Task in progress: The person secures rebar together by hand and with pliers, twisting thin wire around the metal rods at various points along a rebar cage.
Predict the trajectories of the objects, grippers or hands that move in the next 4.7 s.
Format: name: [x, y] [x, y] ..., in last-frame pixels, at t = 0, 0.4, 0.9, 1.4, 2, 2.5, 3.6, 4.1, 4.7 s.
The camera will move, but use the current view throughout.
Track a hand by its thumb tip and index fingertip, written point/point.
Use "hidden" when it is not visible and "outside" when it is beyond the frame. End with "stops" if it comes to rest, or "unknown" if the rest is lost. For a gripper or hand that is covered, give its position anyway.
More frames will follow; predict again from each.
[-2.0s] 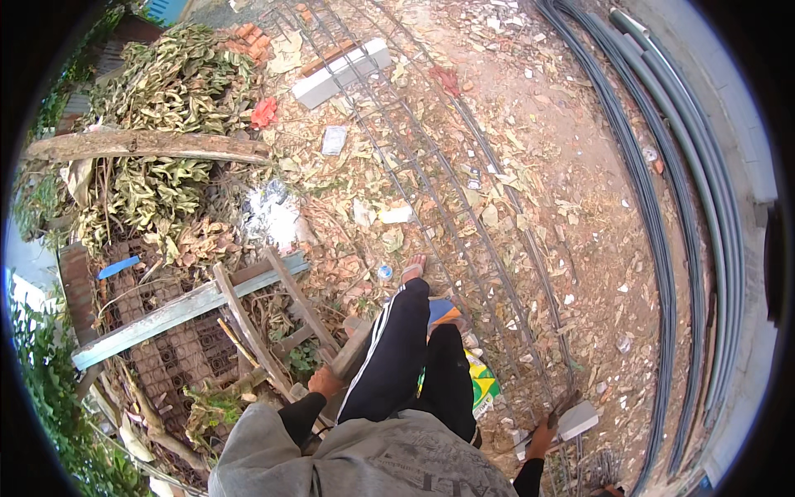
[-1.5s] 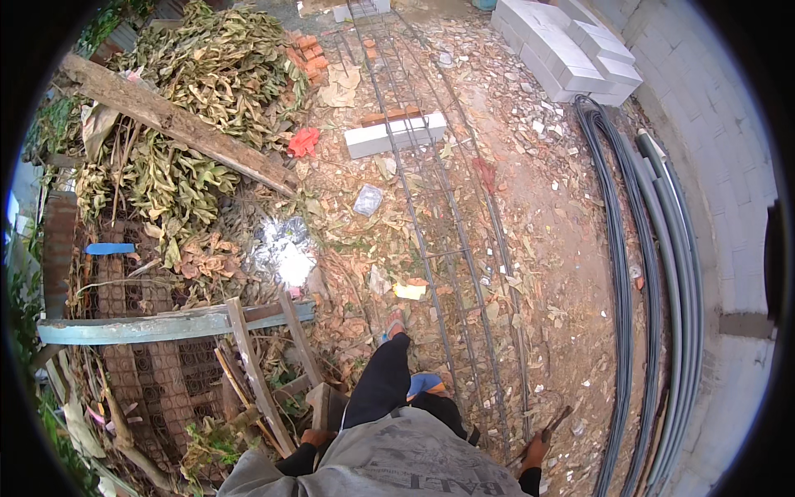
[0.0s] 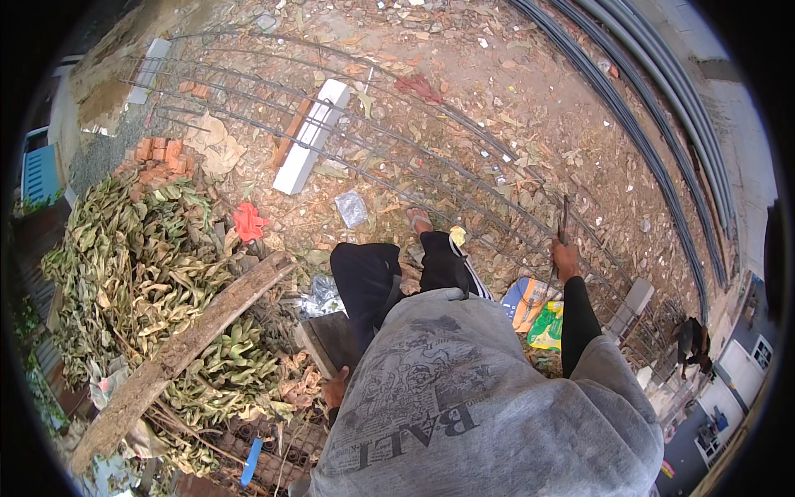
metal pliers: [564, 224] [519, 289] [419, 347] [404, 356] [427, 359] [454, 386] [516, 375] [462, 298] [435, 263]
small wooden stool: [329, 344] [264, 281] [219, 216] [231, 201] [221, 230] [232, 246] [330, 276] [354, 262] hidden
left hand: [343, 370]/[331, 383] [265, 310]/[243, 310] [207, 240]/[192, 219] [210, 223]/[197, 193] [211, 244]/[197, 223] [224, 262]/[206, 246] [284, 264]/[283, 261] [377, 190]/[370, 185] [340, 175]/[336, 170]
right hand: [554, 235]/[553, 242] [503, 295]/[499, 301] [403, 348]/[401, 348] [394, 355]/[390, 356] [405, 363]/[410, 362] [440, 385]/[441, 383] [509, 377]/[507, 379] [457, 296]/[458, 301] [429, 275]/[443, 275]

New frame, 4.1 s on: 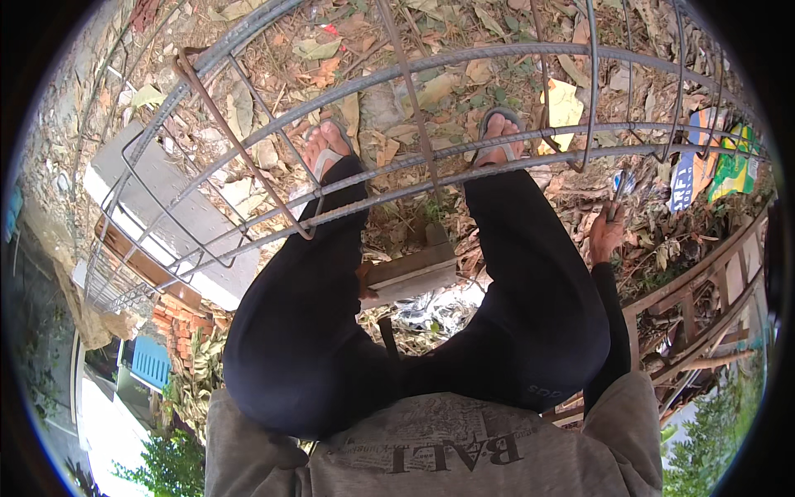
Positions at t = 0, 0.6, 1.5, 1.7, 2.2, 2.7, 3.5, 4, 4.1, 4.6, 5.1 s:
metal pliers: [616, 199] [540, 160] [495, 153] hidden hidden hidden hidden hidden hidden hidden hidden
small wooden stool: [410, 273] hidden hidden hidden hidden hidden hidden hidden hidden [334, 282] [334, 282]
thin tie wire: hidden hidden hidden hidden hidden hidden hidden outside [205, 0] [181, 20] [186, 26]
left hand: [331, 128]/[317, 127] [264, 173]/[255, 168] [145, 327]/[129, 303] [146, 328]/[131, 298] [129, 304]/[117, 269] [151, 18]/[180, 5] [167, 25]/[204, 23] [174, 29]/[203, 26] [177, 27]/[202, 24] [167, 34]/[204, 29] [184, 20]/[207, 18]
right hand: [608, 202]/[611, 205] [541, 186]/[566, 174] [483, 163]/[501, 159] [500, 138]/[512, 138] [519, 164]/[514, 154] [568, 220]/[551, 217] [496, 49]/outside outside outside [179, 1]/outside [203, 43]/[203, 19]

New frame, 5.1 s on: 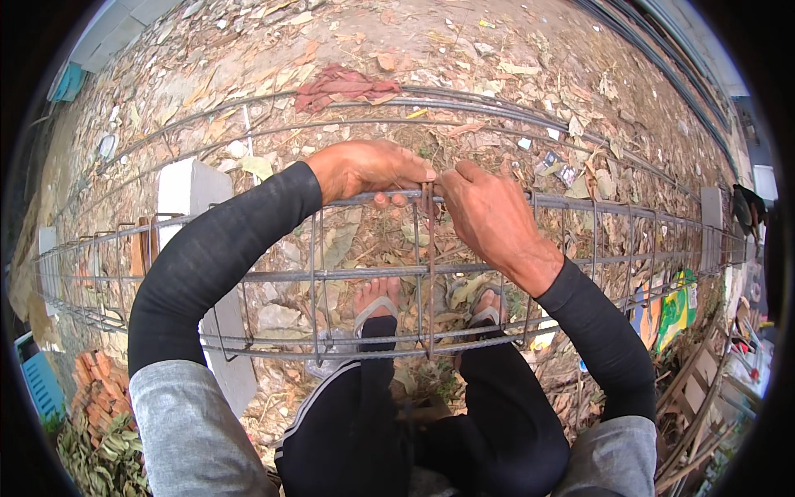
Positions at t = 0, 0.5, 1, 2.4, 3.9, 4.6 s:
thin tie wire: [435, 180] [435, 179] [433, 176] [428, 196] [419, 179] [414, 169]
left hand: [432, 174]/[429, 182] [436, 169]/[432, 180] [434, 177]/[430, 200] [440, 175]/[430, 194] [430, 170]/[415, 136] [410, 171]/[392, 111]
right hand: [454, 203]/[459, 189] [451, 186]/[460, 179] [446, 160]/[449, 158] [411, 248]/[418, 247] [425, 219]/[430, 201] [416, 161]/[422, 158]

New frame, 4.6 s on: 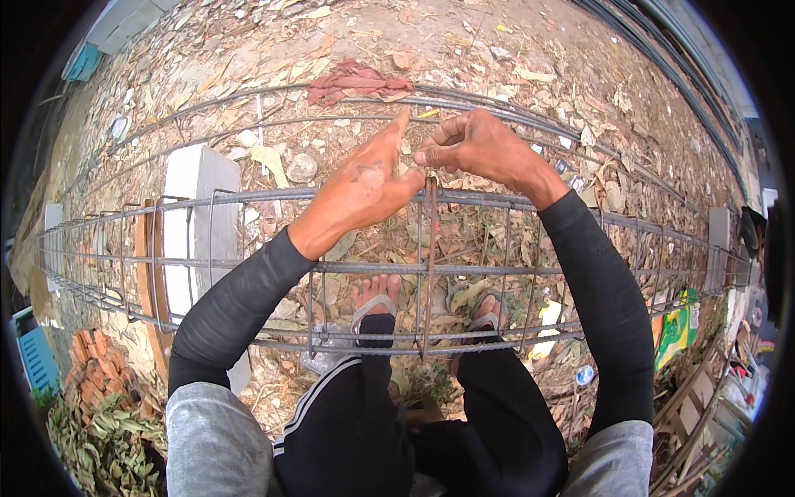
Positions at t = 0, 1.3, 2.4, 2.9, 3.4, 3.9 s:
thin tie wire: [422, 168] [433, 177] [433, 182] [436, 171] [425, 177] hidden
left hand: [418, 169]/[404, 108] [424, 197]/[424, 175] [426, 199]/[423, 175] [427, 195]/[426, 172] [421, 198]/[421, 180] [410, 182]/[408, 170]
right hand: [424, 160]/[431, 157] [441, 179]/[441, 173] [460, 187]/[454, 180] [450, 170]/[446, 168] [429, 172]/[459, 170] [550, 208]/[555, 206]

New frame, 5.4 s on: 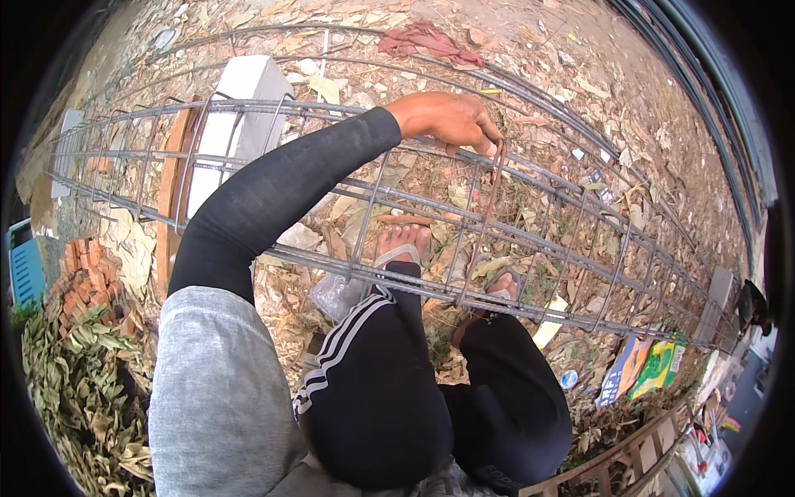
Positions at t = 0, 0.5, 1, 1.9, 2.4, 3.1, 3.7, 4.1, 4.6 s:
metal pliers: hidden [569, 413] [636, 218] [540, 114] [539, 121] [556, 135] [543, 134] [556, 134] [540, 132]
right hand: [503, 402]/[508, 398] [556, 422]/[560, 406] [673, 259]/[669, 207] [613, 114]/[563, 79] [603, 104]/[575, 79] [598, 143]/[592, 139] [608, 152]/[583, 110] [601, 148]/[603, 143] [596, 131]/[593, 121]

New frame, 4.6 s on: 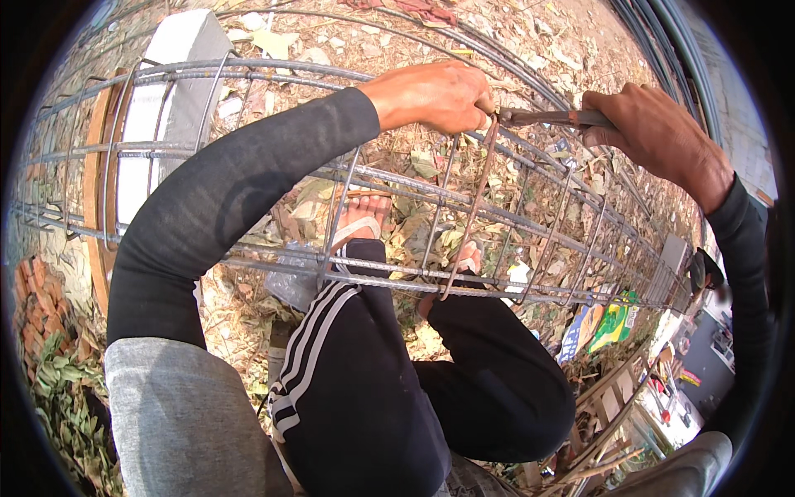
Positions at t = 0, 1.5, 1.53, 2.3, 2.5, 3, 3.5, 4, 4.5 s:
metal pliers: [553, 118] [556, 118] [555, 118] [548, 128] [578, 120] [705, 253] [567, 118] [547, 110] [551, 110]
left hand: [488, 123]/[484, 107] [486, 118]/[483, 106] [486, 119]/[484, 106] [484, 121]/[483, 109] [488, 124]/[488, 108] [508, 71]/[477, 72] [482, 98]/[464, 86] [488, 124]/[476, 110] [487, 119]/[479, 111]
right hand: [599, 122]/[595, 109] [596, 130]/[584, 114] [597, 129]/[584, 111] [588, 137]/[569, 115] [610, 153]/[601, 124] [721, 272]/[720, 229] [601, 153]/[592, 120] [603, 121]/[571, 99] [604, 112]/[571, 95]

